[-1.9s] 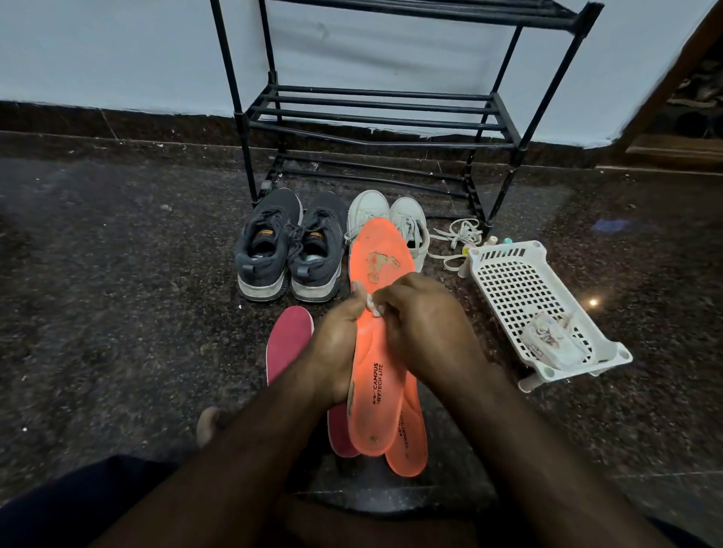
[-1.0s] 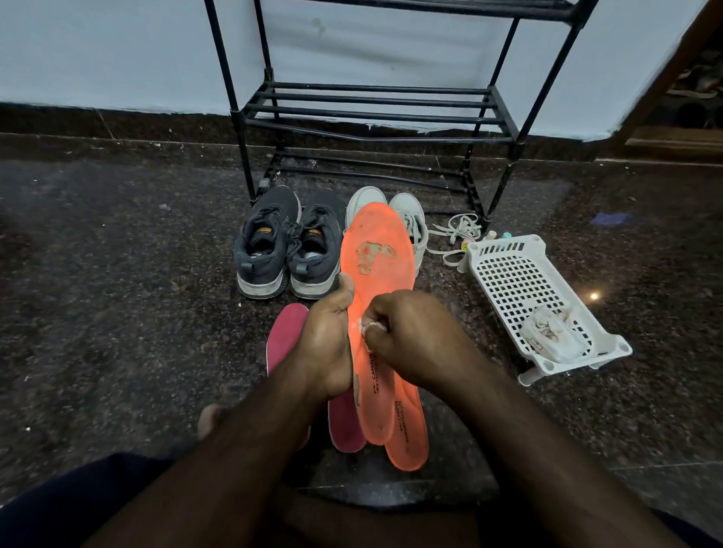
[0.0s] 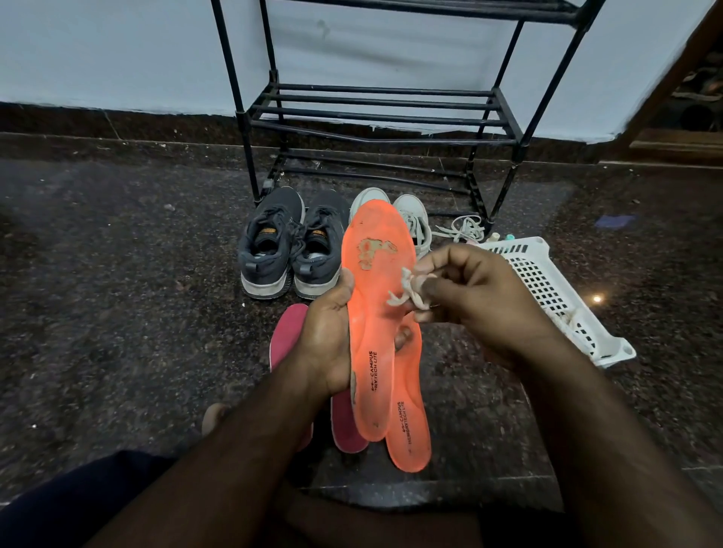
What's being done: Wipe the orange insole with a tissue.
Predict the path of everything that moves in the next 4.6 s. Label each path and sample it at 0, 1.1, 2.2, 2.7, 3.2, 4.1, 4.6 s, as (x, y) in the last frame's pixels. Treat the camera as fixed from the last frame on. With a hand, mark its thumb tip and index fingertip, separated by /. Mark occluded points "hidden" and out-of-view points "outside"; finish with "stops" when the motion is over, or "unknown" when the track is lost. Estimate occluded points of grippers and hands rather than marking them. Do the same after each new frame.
orange insole: (374, 315) (374, 321) (371, 325) (381, 334) (375, 334) (372, 331) (366, 321)
crumpled white tissue: (410, 290) (355, 330) (391, 290) (403, 281) (377, 317) (393, 302) (385, 305)
left hand: (349, 269)/(404, 276) (349, 274)/(392, 282) (344, 273)/(390, 274) (358, 276)/(407, 285) (352, 279)/(389, 290) (386, 305)/(390, 296) (375, 294)/(379, 287)
right hand: (415, 286)/(414, 278) (362, 336)/(353, 335) (397, 299)/(383, 281) (407, 284)/(401, 267) (383, 300)/(381, 292) (404, 304)/(391, 300) (399, 304)/(385, 297)

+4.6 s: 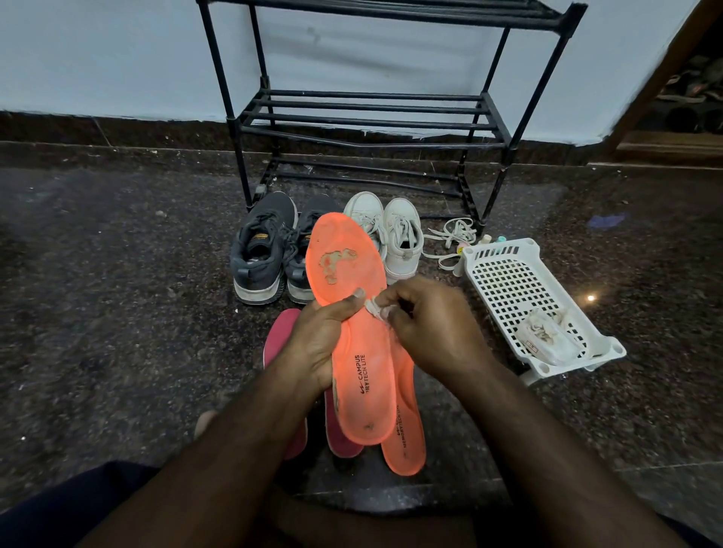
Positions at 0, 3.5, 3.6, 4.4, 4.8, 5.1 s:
orange insole: (358, 325) (372, 339) (371, 342) (361, 339) (370, 311) (369, 291)
crumpled white tissue: (376, 308) (404, 278) (401, 284) (403, 313) (399, 288) (407, 274)
left hand: (367, 298)/(371, 291) (361, 284)/(392, 293) (364, 283)/(394, 291) (353, 282)/(387, 292) (364, 276)/(402, 287) (370, 287)/(389, 279)
right hand: (391, 308)/(376, 301) (413, 275)/(404, 267) (406, 283)/(394, 276) (405, 313)/(401, 303) (401, 289)/(401, 278) (411, 273)/(409, 263)

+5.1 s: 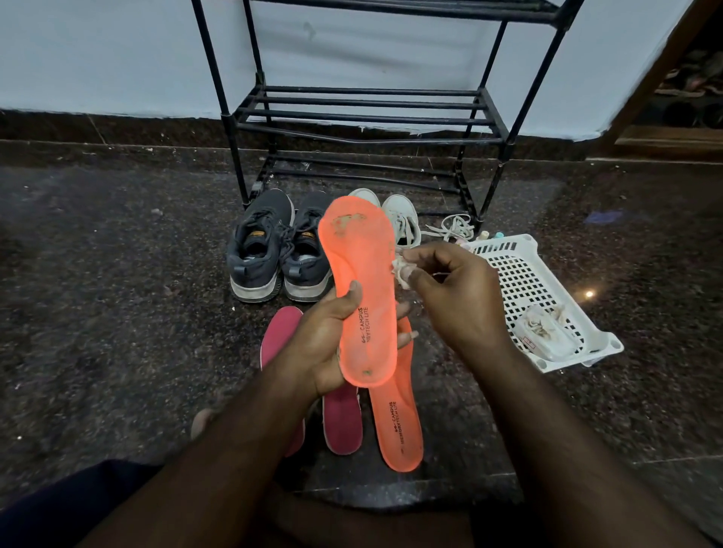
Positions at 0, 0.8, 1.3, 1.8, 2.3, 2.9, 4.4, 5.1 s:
crumpled white tissue: (403, 271) (380, 314) (393, 300) (382, 319) (376, 322) (352, 336) (350, 336) (355, 324)
left hand: (366, 284)/(385, 276) (358, 287)/(368, 282) (359, 286)/(372, 278) (368, 297)/(381, 290) (364, 294)/(376, 289) (357, 291)/(372, 293) (348, 282)/(366, 286) (350, 285)/(364, 290)
right hand: (407, 270)/(404, 260) (392, 308)/(375, 304) (401, 300)/(393, 293) (392, 316)/(375, 316) (386, 316)/(369, 311) (359, 333)/(346, 329) (361, 327)/(353, 326) (362, 319)/(350, 322)

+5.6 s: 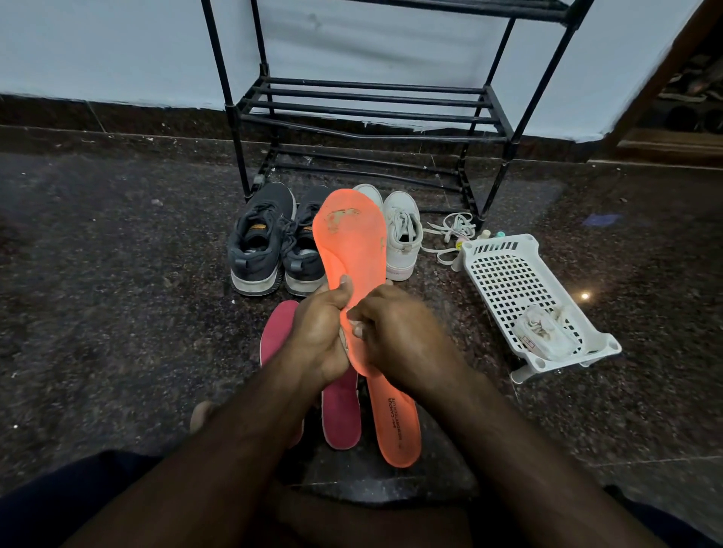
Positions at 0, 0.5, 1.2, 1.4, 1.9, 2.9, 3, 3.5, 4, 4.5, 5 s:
orange insole: (359, 278) (353, 281) (354, 279) (356, 283) (350, 280) (341, 272) (333, 272) (343, 281) (341, 272) (346, 275) (334, 271)
crumpled white tissue: (355, 327) (356, 338) (400, 270) (396, 274) (367, 313) (343, 326) (339, 333) (382, 303) (373, 288) (378, 302) (376, 312)
left hand: (347, 279)/(369, 283) (345, 277)/(367, 277) (352, 267)/(373, 264) (359, 269)/(383, 265) (350, 278)/(372, 280) (340, 273)/(360, 271) (334, 273)/(358, 268) (344, 263)/(360, 270) (369, 299)/(376, 281) (370, 294)/(376, 283) (358, 282)/(377, 274)
right hand: (359, 323)/(350, 319) (358, 334)/(348, 331) (401, 275)/(395, 252) (401, 280)/(390, 267) (370, 318)/(358, 314) (350, 323)/(338, 316) (348, 337)/(338, 334) (378, 305)/(376, 294) (398, 292)/(375, 282) (387, 301)/(375, 293) (382, 305)/(373, 301)

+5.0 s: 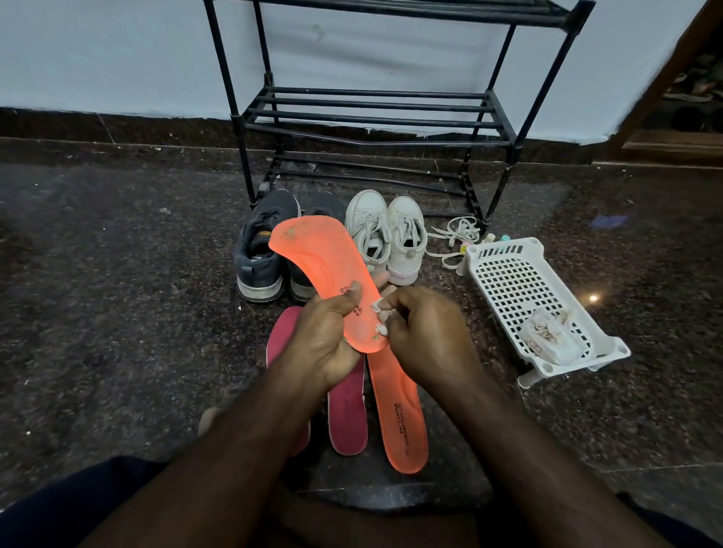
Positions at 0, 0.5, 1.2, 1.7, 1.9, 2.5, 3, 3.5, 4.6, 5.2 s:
orange insole: (339, 277) (329, 274) (324, 272) (311, 270) (309, 264) (338, 281) (339, 281) (350, 286) (339, 276) (352, 284)
crumpled white tissue: (381, 318) (379, 322) (379, 313) (351, 328) (359, 320) (344, 338) (341, 346) (405, 290) (358, 341) (380, 318)
left hand: (363, 287)/(381, 280) (348, 283)/(373, 270) (351, 282)/(379, 276) (343, 277)/(365, 269) (343, 277)/(360, 269) (323, 268)/(369, 282) (324, 269)/(378, 286) (336, 268)/(381, 274) (329, 276)/(374, 282) (341, 276)/(388, 286)
right hand: (386, 311)/(378, 306) (379, 330)/(369, 313) (381, 314)/(378, 309) (354, 333)/(347, 326) (363, 324)/(358, 321) (357, 341)/(342, 336) (353, 351)/(339, 346) (409, 297)/(411, 291) (361, 342)/(347, 338) (385, 320)/(372, 298)

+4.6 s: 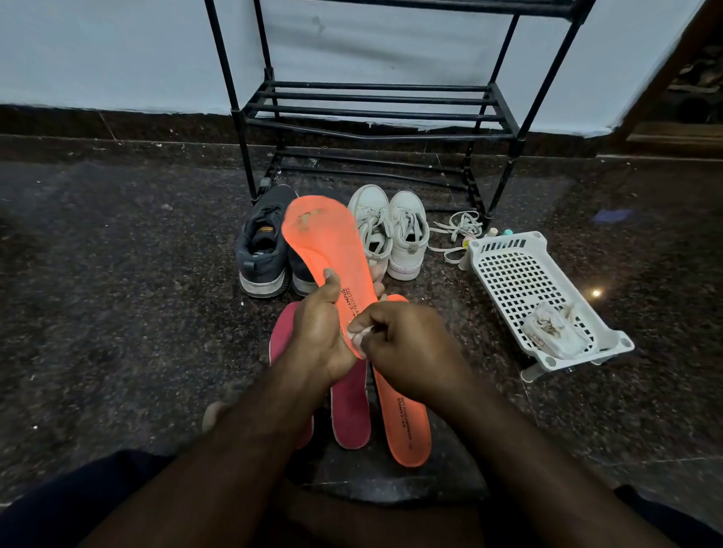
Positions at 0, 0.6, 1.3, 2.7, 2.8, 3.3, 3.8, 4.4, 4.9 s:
orange insole: (341, 271) (353, 278) (343, 276) (357, 284) (362, 291) (372, 291) (378, 297) stops
crumpled white tissue: (360, 336) (382, 312) (364, 348) (373, 325) (381, 311) (421, 268) (406, 290) (388, 314) (420, 286)
left hand: (330, 271)/(376, 277) (343, 271)/(390, 281) (331, 273)/(371, 274) (355, 284)/(383, 293) (359, 285)/(382, 293) (373, 288)/(391, 283) (363, 280)/(405, 292) (364, 282)/(407, 296) (364, 275)/(402, 293)
right hand: (363, 336)/(349, 332) (387, 314)/(374, 293) (363, 341)/(357, 344) (385, 323)/(372, 317) (394, 309)/(383, 305) (430, 268)/(427, 243) (391, 313)/(381, 308) (395, 309)/(388, 302) (419, 286)/(412, 273)

